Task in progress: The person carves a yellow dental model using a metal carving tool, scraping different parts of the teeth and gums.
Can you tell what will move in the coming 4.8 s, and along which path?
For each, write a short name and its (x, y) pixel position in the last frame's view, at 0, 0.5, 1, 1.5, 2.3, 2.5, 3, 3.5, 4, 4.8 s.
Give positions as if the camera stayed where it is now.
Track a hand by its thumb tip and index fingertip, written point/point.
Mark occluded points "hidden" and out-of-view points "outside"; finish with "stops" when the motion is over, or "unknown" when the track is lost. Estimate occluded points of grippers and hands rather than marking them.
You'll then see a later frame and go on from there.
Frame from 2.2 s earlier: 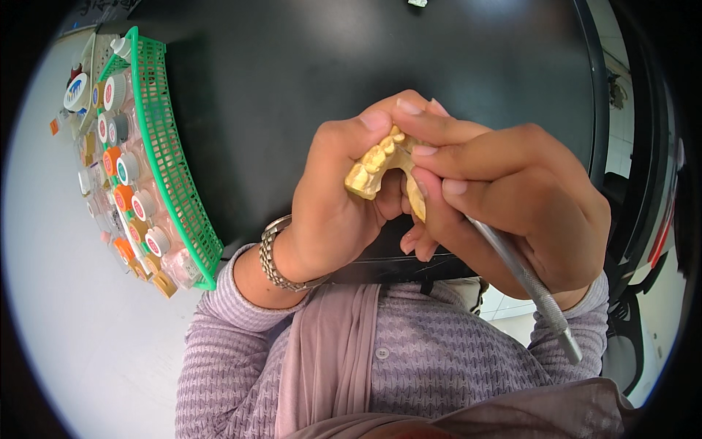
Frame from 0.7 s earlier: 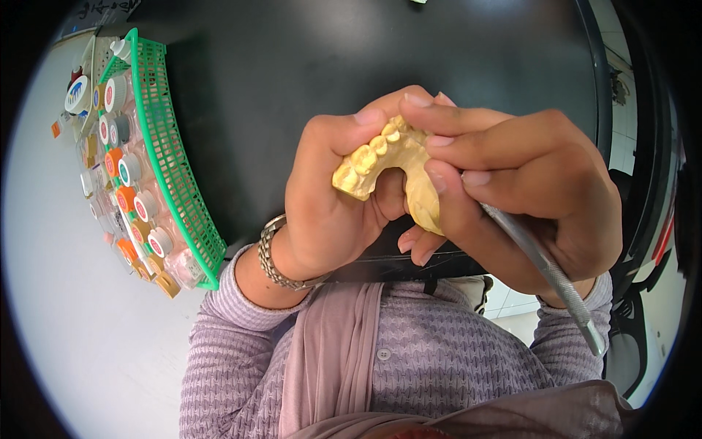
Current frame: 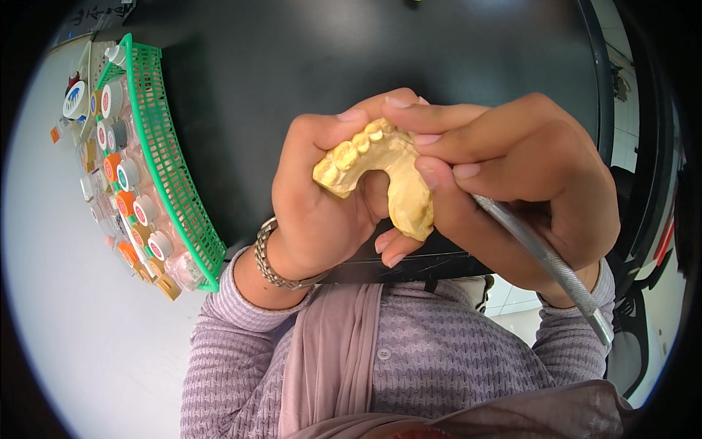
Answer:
yellow dental model: (389, 159) (410, 190) (412, 137) (401, 112) (380, 110) (381, 111) (379, 115) (379, 118) (382, 113) (376, 114)
metal carving tool: (529, 239) (576, 183) (598, 144) (614, 153) (519, 235) (521, 234) (519, 235) (516, 240) (516, 236) (517, 223)
left hand: (324, 101)/(439, 130) (348, 119)/(465, 207) (346, 90)/(455, 119) (298, 57)/(443, 74) (302, 90)/(413, 62) (309, 96)/(412, 68) (308, 106)/(416, 73) (319, 111)/(411, 75) (352, 133)/(412, 74) (342, 135)/(400, 73)
right hand: (433, 165)/(470, 168) (516, 133)/(551, 130) (643, 114)/(551, 46) (637, 103)/(570, 44) (449, 166)/(475, 165) (446, 169)/(472, 161) (436, 182)/(464, 166) (443, 179)/(460, 169) (435, 186)/(466, 176) (434, 184)/(474, 172)

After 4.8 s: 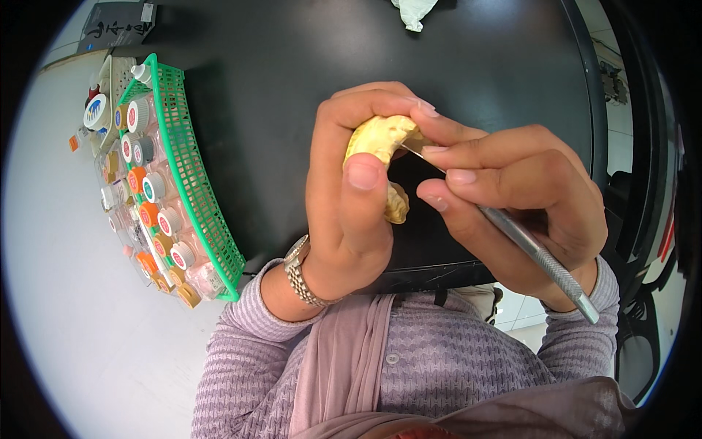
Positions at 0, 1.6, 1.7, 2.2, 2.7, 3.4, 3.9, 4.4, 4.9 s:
yellow dental model: (384, 139) (267, 374) (267, 373) (269, 364) (328, 150) (336, 130) (344, 132) (344, 133) (337, 138)
metal carving tool: (507, 225) (544, 176) (543, 177) (538, 173) (450, 365) (448, 343) (446, 345) (454, 356) (452, 306)
left hand: (357, 157)/(403, 102) (281, 419)/outside (284, 417)/outside (210, 409)/outside (257, 123)/(343, 89) (308, 95)/(360, 87) (316, 98)/(371, 93) (314, 98)/(368, 97) (308, 100)/(361, 97)
right hand: (435, 196)/(465, 184) (486, 124)/(502, 102) (485, 124)/(504, 100) (480, 125)/(520, 92) (415, 393)/(463, 383) (408, 399)/(458, 370) (413, 391)/(470, 365) (431, 370)/(460, 375) (436, 359)/(482, 349)

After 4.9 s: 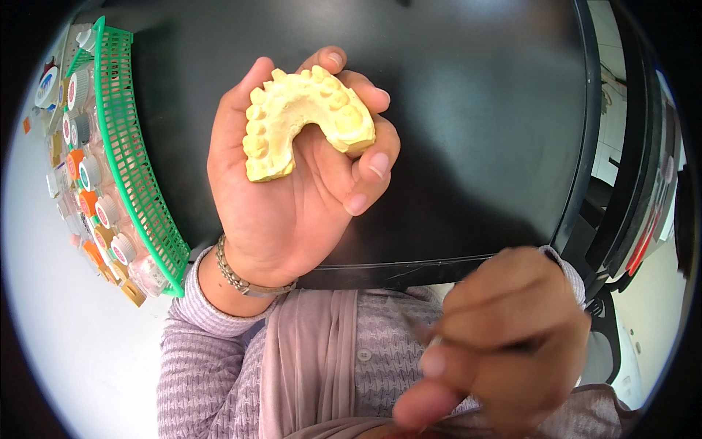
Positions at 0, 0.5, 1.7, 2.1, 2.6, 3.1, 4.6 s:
yellow dental model: (298, 110) (316, 205) (401, 297) (398, 271) (389, 231) (390, 252) (376, 224)
metal carving tool: (428, 335) (552, 251) (556, 245) (560, 216) (559, 234) (556, 242) (581, 235)
left hand: (268, 58)/(337, 59) (221, 307)/(382, 116) (437, 350)/(467, 188) (444, 311)/(462, 174) (446, 297)/(441, 67) (443, 300)/(451, 130) (371, 288)/(417, 81)
right hand: (407, 394)/(461, 386) (466, 183)/(535, 178) (452, 154)/(507, 169) (463, 150)/(508, 149) (449, 147)/(504, 149) (463, 151)/(506, 153) (508, 143)/(582, 125)

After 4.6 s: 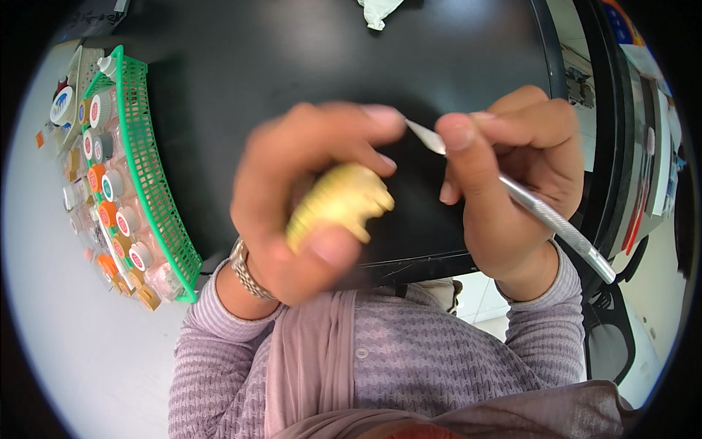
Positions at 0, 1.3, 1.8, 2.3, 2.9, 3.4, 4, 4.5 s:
yellow dental model: (342, 203) (409, 135) (432, 158) (454, 183) (380, 81) (322, 39) (321, 80) (312, 71)
metal carving tool: (520, 195) (570, 173) (318, 286) (354, 286) (338, 280) (527, 62) (484, 83) (428, 142)
left hand: (339, 241)/(366, 105) (427, 140)/(408, 110) (452, 196)/(442, 165) (463, 208)/(439, 173) (424, 85)/(414, 80) (276, 5)/(353, 19) (282, 42)/(356, 68) (301, 26)/(365, 62)
right hand: (444, 137)/(496, 106) (562, 72)/(571, 55) (279, 282)/(275, 223) (329, 272)/(295, 266) (299, 261)/(299, 259) outside (389, 54)/(403, 25) (330, 118)/(325, 104)

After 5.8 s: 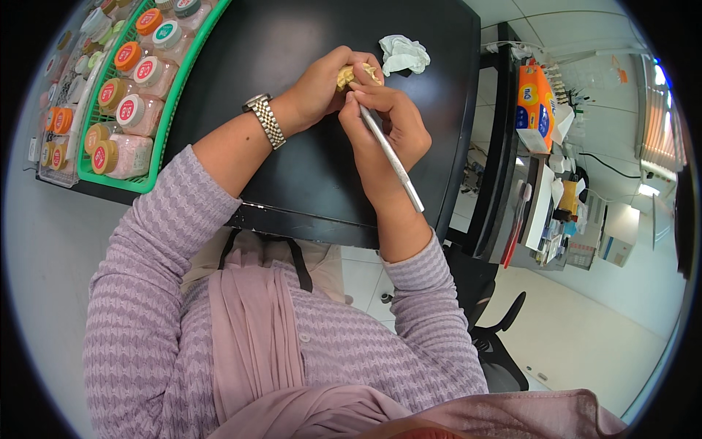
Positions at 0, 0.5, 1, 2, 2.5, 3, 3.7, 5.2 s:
metal carving tool: (386, 146) (377, 149) (385, 146) (383, 143) (377, 148) (379, 148) (373, 149) (370, 144)

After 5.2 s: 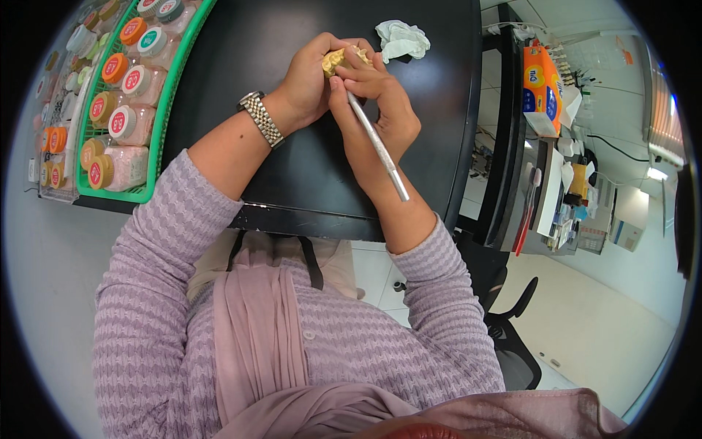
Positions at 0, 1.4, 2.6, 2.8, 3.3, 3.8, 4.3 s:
yellow dental model: (338, 59) (339, 62) (356, 77) (368, 74) (335, 91) (331, 93) (323, 90)
metal carving tool: (373, 135) (382, 139) (441, 153) (444, 172) (341, 147) hidden hidden
left hand: (344, 41)/(369, 62) (345, 43)/(372, 65) (354, 41)/(384, 81) (345, 29)/(399, 66) (241, 54)/(316, 52) (234, 66)/(307, 61) (237, 67)/(308, 63)
right hand: (335, 80)/(346, 83) (342, 82)/(352, 89) (419, 90)/(448, 101) (416, 129)/(452, 136) (356, 162)/(381, 173) unknown

